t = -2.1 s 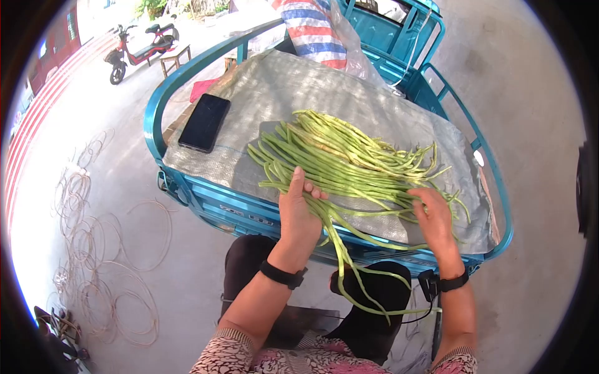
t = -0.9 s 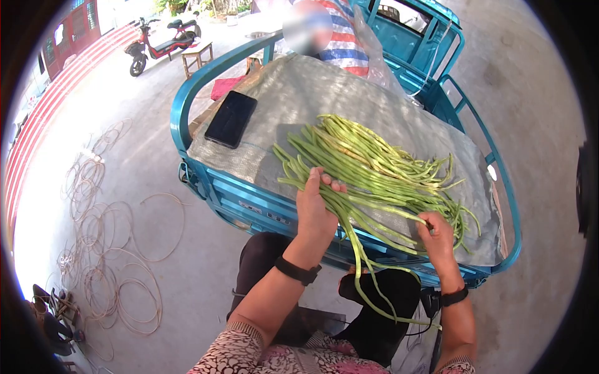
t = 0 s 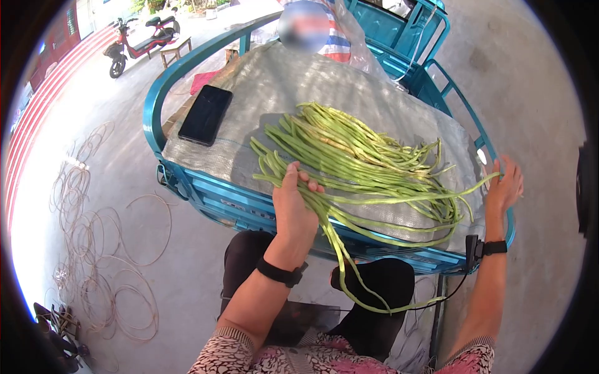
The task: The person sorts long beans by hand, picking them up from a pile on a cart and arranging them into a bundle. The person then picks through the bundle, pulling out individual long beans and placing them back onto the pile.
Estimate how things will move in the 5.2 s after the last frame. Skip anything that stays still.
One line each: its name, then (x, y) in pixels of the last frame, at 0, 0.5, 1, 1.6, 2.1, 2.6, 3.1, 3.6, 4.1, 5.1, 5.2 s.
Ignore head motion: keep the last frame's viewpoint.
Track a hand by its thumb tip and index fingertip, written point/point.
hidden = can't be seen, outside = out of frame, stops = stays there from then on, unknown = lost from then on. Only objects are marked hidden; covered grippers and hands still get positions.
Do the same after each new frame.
left hand: (291, 166)/(298, 163) (290, 167)/(297, 166) (290, 167)/(295, 167) (289, 166)/(300, 160) (293, 163)/(309, 158) (299, 156)/(305, 164) (307, 159)/(307, 169) (295, 161)/(302, 172) (295, 165)/(299, 165) (294, 160)/(304, 164) (294, 162)/(302, 169)
right hand: (493, 171)/(500, 158) (367, 197)/(365, 185) (346, 196)/(350, 186) (367, 203)/(371, 194) (373, 221)/(377, 215) (374, 225)/(382, 218) (455, 205)/(459, 186) (456, 198)/(451, 185) (362, 186)/(365, 181) (374, 213)/(366, 203) (374, 204)/(367, 194)

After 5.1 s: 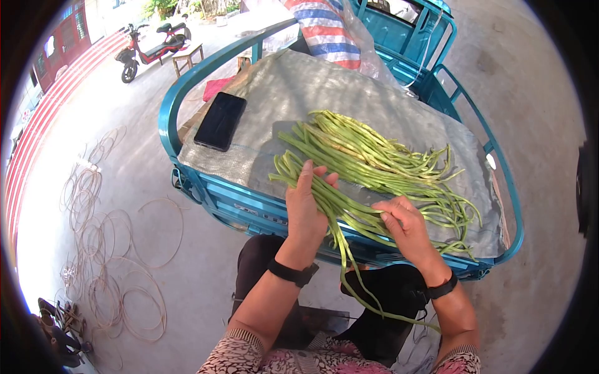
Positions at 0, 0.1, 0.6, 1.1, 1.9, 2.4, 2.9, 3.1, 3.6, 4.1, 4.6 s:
right hand: (384, 217)/(376, 208) (383, 209)/(377, 198) (364, 182)/(368, 170) (379, 205)/(378, 192) (368, 212)/(368, 200) (377, 213)/(375, 201) (454, 199)/(453, 191) (480, 196)/(479, 185) (435, 184)/(432, 170) (361, 189)/(360, 178) (357, 190)/(361, 181)

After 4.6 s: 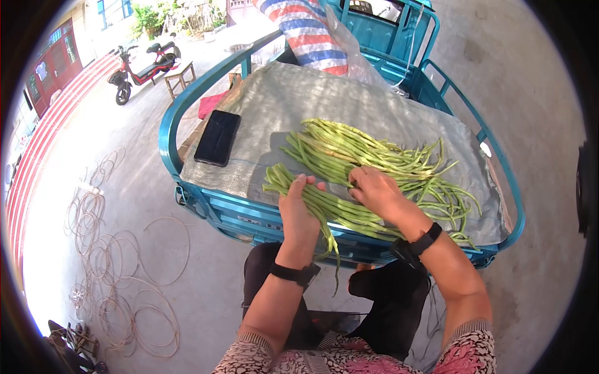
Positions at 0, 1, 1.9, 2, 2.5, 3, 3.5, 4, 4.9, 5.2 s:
left hand: (301, 177)/(303, 178) (303, 174)/(310, 166) (303, 172)/(308, 173) (300, 172)/(307, 174) (304, 174)/(308, 182) (306, 175)/(309, 177) stops
right hand: (352, 192)/(356, 183) (361, 200)/(361, 192) (380, 203)/(379, 193) (402, 196)/(401, 188) (489, 191)/(487, 182) (377, 192)/(380, 187) (379, 180)/(381, 180) (368, 206)/(361, 198) (359, 182)/(359, 172) (357, 188)/(361, 181)

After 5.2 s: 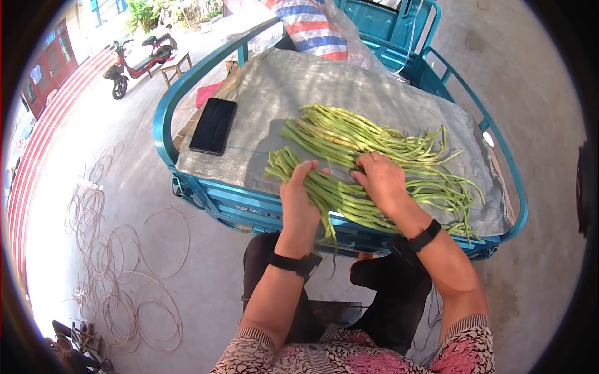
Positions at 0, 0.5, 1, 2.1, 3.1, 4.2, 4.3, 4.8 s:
right hand: (358, 175)/(362, 168) (358, 172)/(361, 166) (373, 196)/(375, 188) (379, 200)/(381, 191) (375, 166)/(375, 156) (386, 198)/(382, 188) (389, 194)/(385, 186) (414, 144)/(414, 137)

